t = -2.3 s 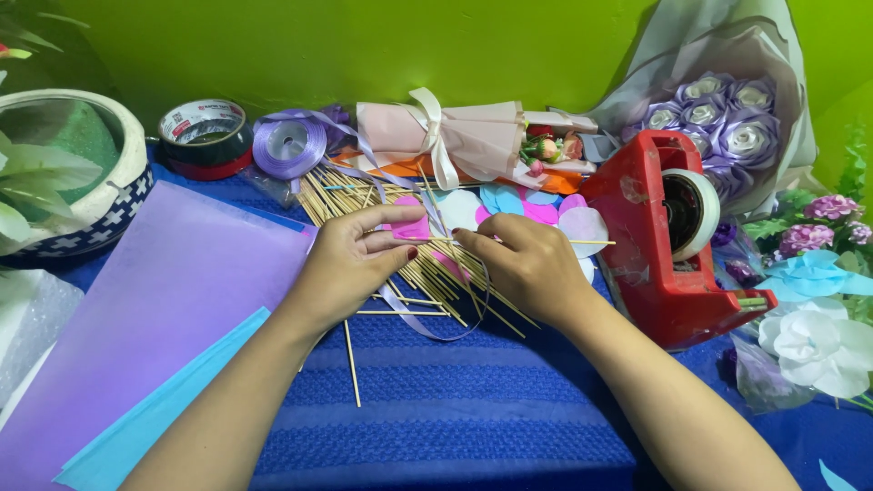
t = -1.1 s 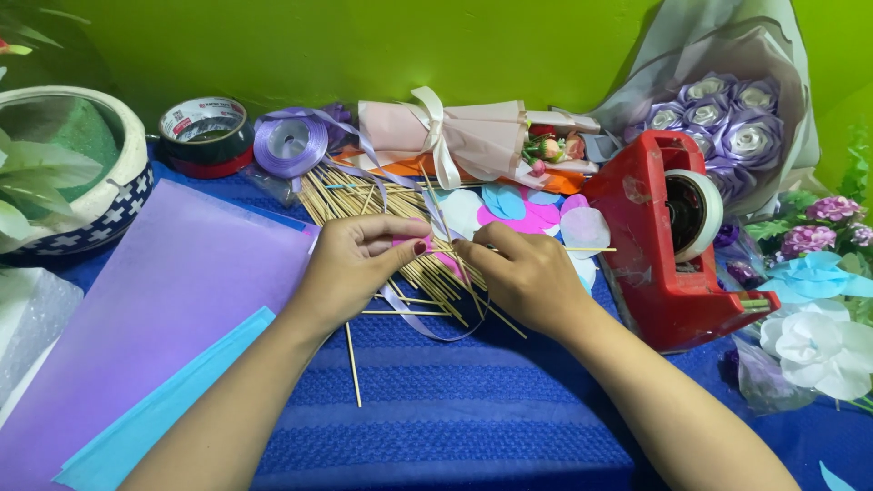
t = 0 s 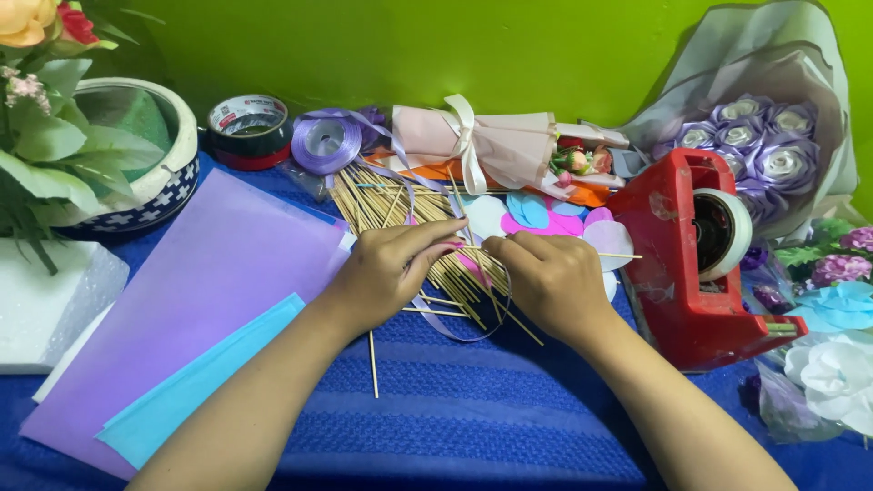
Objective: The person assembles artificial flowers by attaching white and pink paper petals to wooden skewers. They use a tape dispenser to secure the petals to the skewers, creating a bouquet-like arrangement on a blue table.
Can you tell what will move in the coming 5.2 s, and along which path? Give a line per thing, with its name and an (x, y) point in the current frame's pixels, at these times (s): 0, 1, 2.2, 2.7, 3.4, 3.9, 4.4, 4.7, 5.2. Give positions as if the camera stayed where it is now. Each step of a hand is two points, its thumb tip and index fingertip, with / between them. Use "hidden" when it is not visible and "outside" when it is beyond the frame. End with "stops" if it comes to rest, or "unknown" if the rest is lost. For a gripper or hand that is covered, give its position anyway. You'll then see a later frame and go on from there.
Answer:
wooden skewer: (529, 251) (533, 263) (639, 396) (583, 387) (597, 393) (616, 400) (631, 408) (634, 413) (643, 416)
pink paper petal: (447, 244) (462, 248) (594, 265) (618, 276) (653, 288) (691, 305) (721, 328) (735, 343) (743, 346)
piece of clear tape: hidden hidden hidden (770, 318) (750, 331) (743, 334) (729, 341) hidden hidden
left hand: (444, 241)/(465, 221) (438, 251)/(471, 236) (603, 267)/(603, 269) (621, 281)/(625, 274) (648, 306)/(654, 288) (669, 330)/(682, 308) (689, 346)/(696, 330) (707, 366)/(723, 343) (716, 377)/(717, 361)
right hand: (513, 241)/(487, 249) (505, 251)/(485, 258) (776, 288)/(749, 316) (794, 315)/(774, 324) (751, 342)/(747, 361) (759, 354)/(746, 352) (755, 354)/(734, 343) (745, 355)/(727, 348) (822, 378)/(753, 337)

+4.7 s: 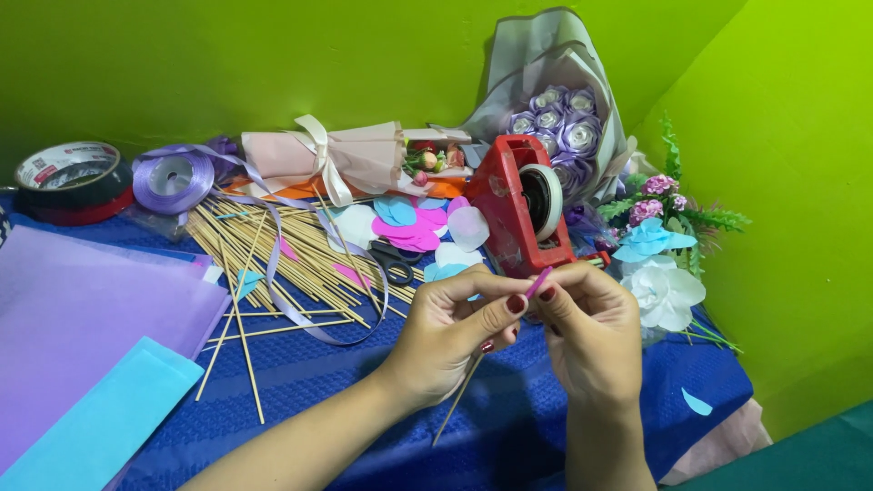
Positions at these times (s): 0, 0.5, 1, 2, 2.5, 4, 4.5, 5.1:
wooden skewer: (480, 360) (482, 359) (484, 363) (480, 362) (474, 358) (431, 312) (435, 319) (366, 249)
pink paper petal: (539, 282) (539, 282) (545, 287) (533, 282) (535, 281) (524, 269) (526, 275) (464, 223)
left hand: (520, 305)/(530, 285) (524, 311)/(524, 299) (527, 314)/(524, 285) (519, 307)/(514, 302) (519, 299)/(524, 295) (502, 277)/(510, 266) (507, 280)/(517, 274) (441, 226)/(445, 226)
right hand: (548, 289)/(540, 288) (587, 291)/(551, 274) (562, 284)/(540, 281) (542, 304)/(527, 286) (550, 272)/(532, 271) (528, 269)/(524, 260) (535, 271)/(526, 267) (474, 221)/(459, 213)

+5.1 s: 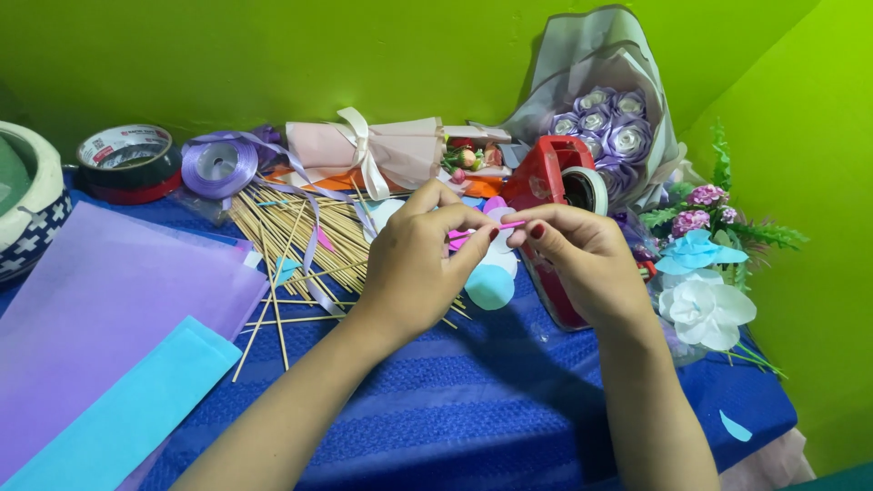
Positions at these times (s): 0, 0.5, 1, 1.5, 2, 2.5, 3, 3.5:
wooden skewer: (406, 245) (367, 254) (368, 223) (373, 215) (373, 195) (379, 198) (377, 189) (352, 191)
pink paper petal: (507, 225) (485, 235) (477, 238) (481, 232) (481, 239) (483, 240) (474, 177) (302, 106)
left hand: (485, 226)/(488, 227) (472, 239)/(468, 238) (456, 228)/(453, 232) (444, 218)/(448, 230) (462, 216)/(460, 239) (447, 223)/(450, 233) (443, 186)/(449, 182) (325, 152)/(339, 140)
right hand: (519, 224)/(502, 214) (497, 225)/(487, 232) (472, 241)/(472, 233) (487, 225)/(481, 232) (482, 236)/(476, 244) (488, 232)/(482, 259) (463, 245)/(453, 244) (492, 223)/(478, 217)

